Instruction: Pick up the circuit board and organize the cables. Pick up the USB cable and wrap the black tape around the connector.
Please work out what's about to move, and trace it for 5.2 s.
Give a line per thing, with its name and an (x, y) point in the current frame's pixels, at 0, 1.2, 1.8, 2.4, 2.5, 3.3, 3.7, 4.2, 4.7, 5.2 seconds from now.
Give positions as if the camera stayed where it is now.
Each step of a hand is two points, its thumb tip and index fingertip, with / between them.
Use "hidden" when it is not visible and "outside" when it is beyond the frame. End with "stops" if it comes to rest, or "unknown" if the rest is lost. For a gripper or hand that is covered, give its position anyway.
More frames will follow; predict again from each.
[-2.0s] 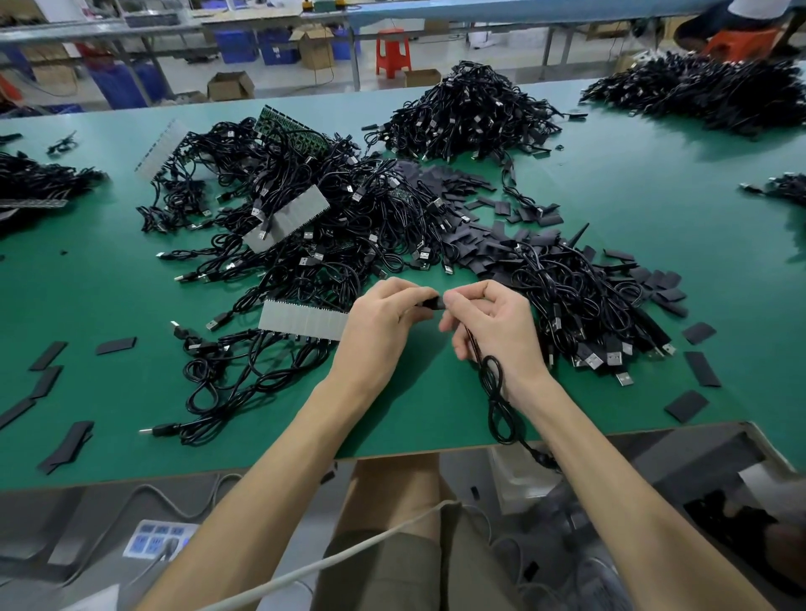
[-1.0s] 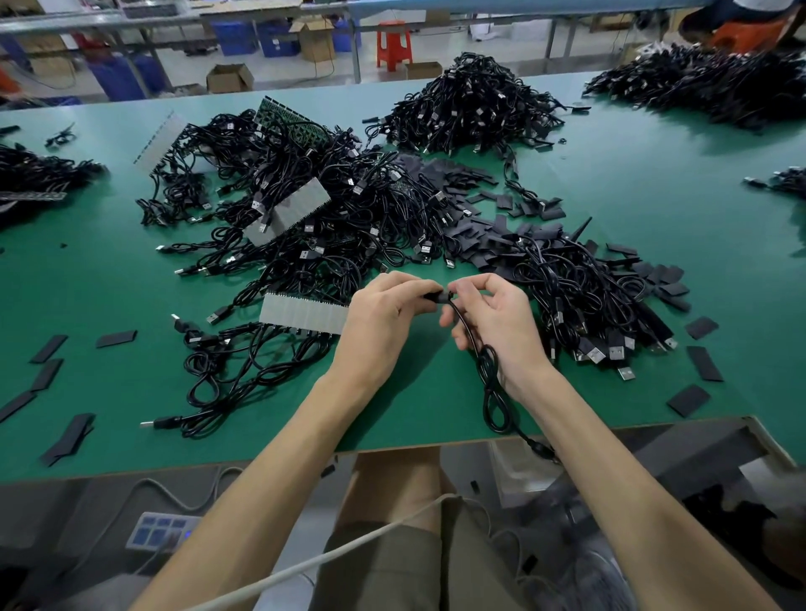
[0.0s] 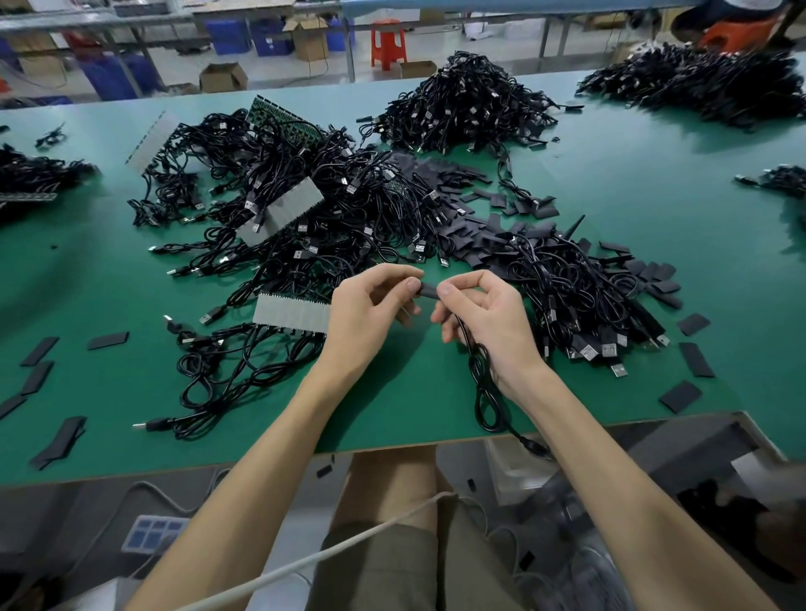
coiled black USB cable: (484, 382) (462, 366) (560, 279) hidden hidden hidden hidden hidden hidden hidden
flat black sleeve: (428, 291) (453, 258) hidden hidden hidden hidden hidden hidden hidden hidden
grey circuit board strip with attached cables: (295, 314) (295, 314) (295, 314) (311, 318) (310, 319) (362, 322) (360, 326) (299, 332) (246, 337) (272, 334)
black USB cable with small circuit board: hidden hidden hidden hidden hidden hidden (382, 288) (385, 295) (420, 297) (402, 296)
left hand: (411, 282)/(416, 277) (474, 368)/(453, 378) (566, 257)/(546, 248) (364, 324)/(356, 296) (354, 327)/(353, 304) (406, 304)/(409, 301) (401, 298)/(404, 297) (375, 322)/(368, 273) (320, 325)/(324, 272) (409, 309)/(404, 262)
right hand: (443, 287)/(447, 293) (462, 265)/(447, 296) (461, 306)/(461, 301) (439, 291)/(431, 294) (436, 293)/(431, 295) (415, 319)/(422, 321) (421, 308)/(430, 315) (460, 279)/(466, 287) (508, 262)/(505, 271) (467, 271)/(467, 274)

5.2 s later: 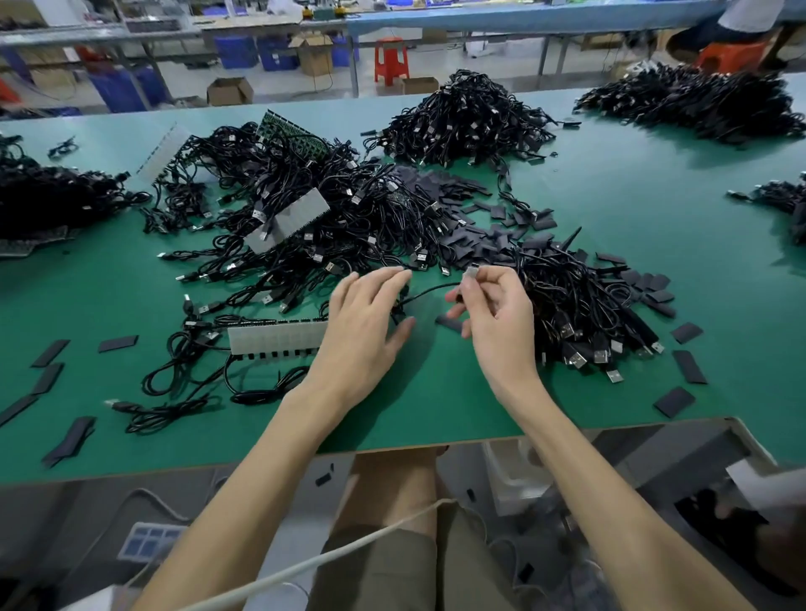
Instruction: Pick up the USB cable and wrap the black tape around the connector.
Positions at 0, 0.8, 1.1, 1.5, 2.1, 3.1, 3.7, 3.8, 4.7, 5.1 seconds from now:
black USB cable with small circuit board: (405, 302) (397, 294) (397, 311) (398, 304) (401, 306) (402, 311) (402, 311) (401, 311) (399, 313) (391, 315)
flat black sleeve: (448, 322) (449, 322) (447, 314) (445, 313) (446, 306) (452, 307) (449, 307) (448, 307) (443, 310) (453, 303)
left hand: (412, 315)/(408, 269) (409, 283)/(405, 317) (415, 298)/(410, 329) (404, 287)/(386, 324) (404, 289)/(388, 324) (411, 292)/(391, 328) (406, 289)/(389, 329) (407, 290)/(392, 330) (407, 291)/(390, 328) (420, 295)/(417, 306)
right hand: (468, 279)/(468, 281) (433, 323)/(434, 311) (451, 305)/(440, 306) (436, 316)/(430, 303) (436, 306)/(430, 296) (440, 307)/(436, 300) (435, 312)/(432, 300) (433, 313)/(431, 301) (425, 316)/(423, 302) (437, 305)/(436, 293)

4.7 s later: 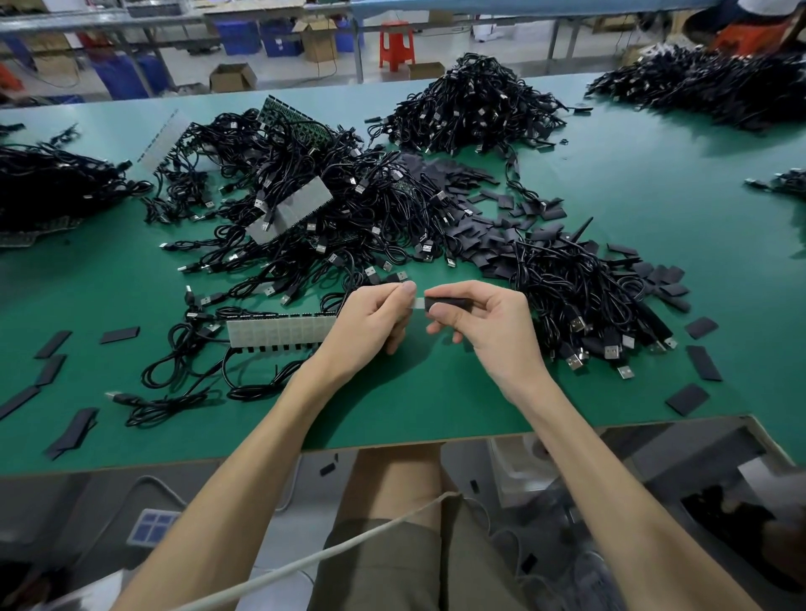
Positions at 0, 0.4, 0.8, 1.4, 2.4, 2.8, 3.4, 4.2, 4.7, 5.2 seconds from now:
flat black sleeve: (448, 304) (459, 297) (457, 301) (448, 306) (450, 308) (454, 306) (454, 307) (447, 306) (475, 289) (478, 263)
left hand: (411, 284)/(394, 322) (425, 288)/(422, 299) (414, 295)/(420, 288) (417, 295)/(420, 295) (417, 302)/(424, 302) (420, 302)/(424, 298) (421, 304)/(425, 299) (416, 303)/(421, 305) (433, 307)/(427, 296) (424, 290)/(423, 289)
right hand: (429, 310)/(428, 295) (442, 299)/(441, 286) (440, 301)/(438, 293) (433, 311)/(433, 305) (430, 315)/(432, 306) (431, 312)/(435, 301) (432, 312)/(435, 297) (427, 312)/(433, 296) (493, 275)/(474, 274) (492, 262)/(481, 260)

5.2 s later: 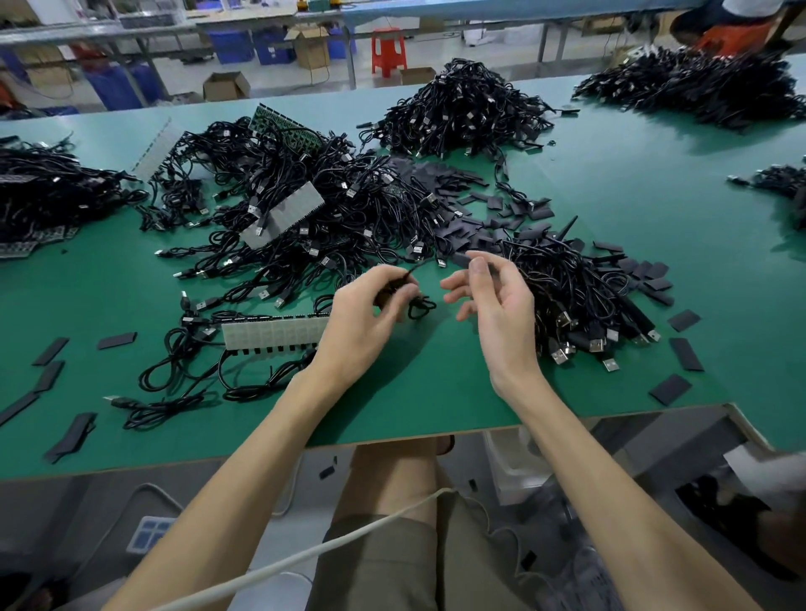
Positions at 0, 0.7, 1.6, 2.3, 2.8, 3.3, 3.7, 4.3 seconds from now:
grey circuit board strip with attached cables: (275, 333) (275, 333) (288, 331) (386, 318) (357, 324) (252, 323) (239, 317) (260, 312)
black USB cable with small circuit board: (403, 296) (522, 261) hidden hidden hidden hidden hidden hidden
black USB cable with small circuit board: hidden hidden hidden (394, 280) (391, 278) (384, 270) (406, 295) (413, 293)
left hand: (412, 288)/(411, 287) (517, 239)/(513, 236) (320, 335)/(311, 322) (413, 321)/(396, 308) (390, 306)/(386, 302) (301, 301)/(301, 291) (282, 319)/(295, 275) (419, 296)/(415, 255)
right hand: (477, 260)/(467, 257) (454, 288)/(442, 291) (438, 296)/(437, 291) (418, 317)/(424, 316) (440, 290)/(445, 293) (506, 265)/(508, 262) (522, 262)/(524, 260) (506, 258)/(499, 258)

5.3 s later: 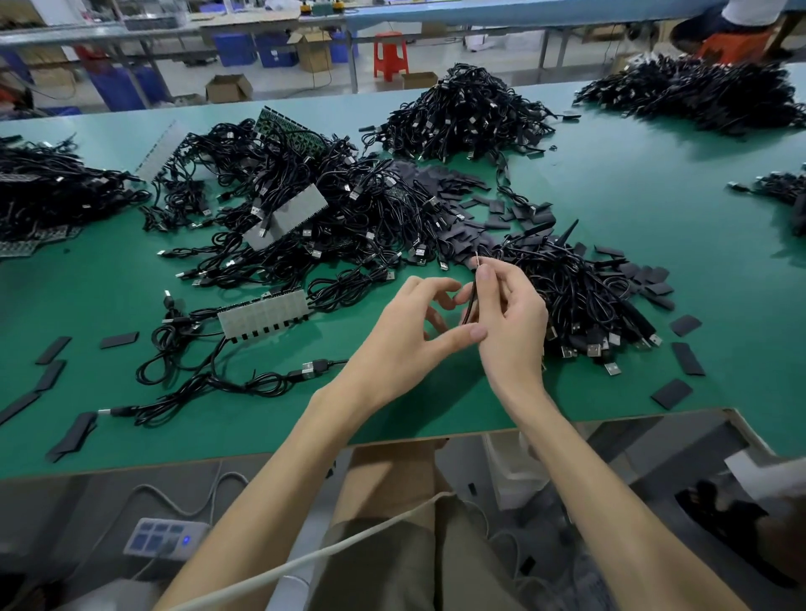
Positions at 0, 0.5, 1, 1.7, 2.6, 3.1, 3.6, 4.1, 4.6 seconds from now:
black USB cable with small circuit board: (422, 346) (435, 343) (385, 349) (414, 357) (401, 362) (378, 364) (378, 376) (379, 379) (390, 379)
flat black sleeve: hidden hidden hidden hidden (437, 281) (416, 288) (422, 280) (438, 295) (447, 286)
left hand: (483, 328)/(462, 288) (455, 320)/(446, 305) (444, 255)/(463, 228) (447, 280)/(443, 282) (422, 283)/(423, 274) (426, 275)/(419, 275) (423, 291)/(436, 270) (433, 299)/(455, 285) (446, 295)/(450, 267)
right hand: (488, 266)/(473, 264) (466, 271)/(455, 273) (459, 284)/(445, 293) (469, 280)/(456, 286) (470, 281)/(454, 288) (461, 286)/(447, 293) (448, 287)/(441, 291) (449, 294)/(443, 305) (467, 285)/(459, 294)

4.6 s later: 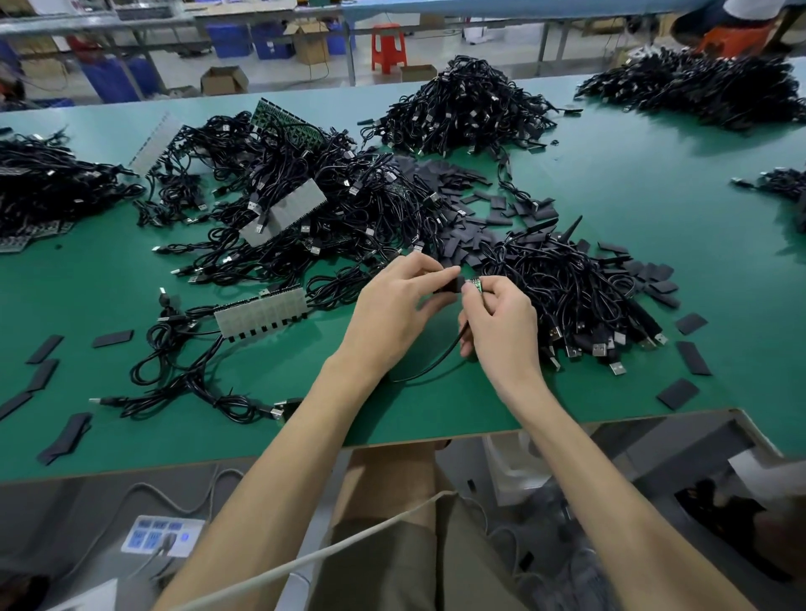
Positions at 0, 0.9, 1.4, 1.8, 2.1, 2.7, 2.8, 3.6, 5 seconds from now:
black USB cable with small circuit board: (393, 379) (377, 378) stops
flat black sleeve: (451, 285) (420, 273) (420, 277) (424, 280) (421, 280) (433, 284) (426, 282) (437, 296) (432, 289)
left hand: (450, 293)/(453, 265) (418, 267)/(424, 265) (420, 264)/(424, 271) (426, 270)/(422, 261) (420, 273)/(416, 271) (431, 275)/(428, 273) (422, 272)/(420, 267) (439, 290)/(437, 280) (435, 293)/(438, 275)
right hand: (471, 283)/(463, 292) (444, 298)/(444, 293) (442, 300)/(448, 305) (438, 300)/(447, 305) (424, 305)/(441, 304) (426, 300)/(450, 304) (425, 304)/(445, 304) (441, 307)/(452, 320) (438, 310)/(449, 315)

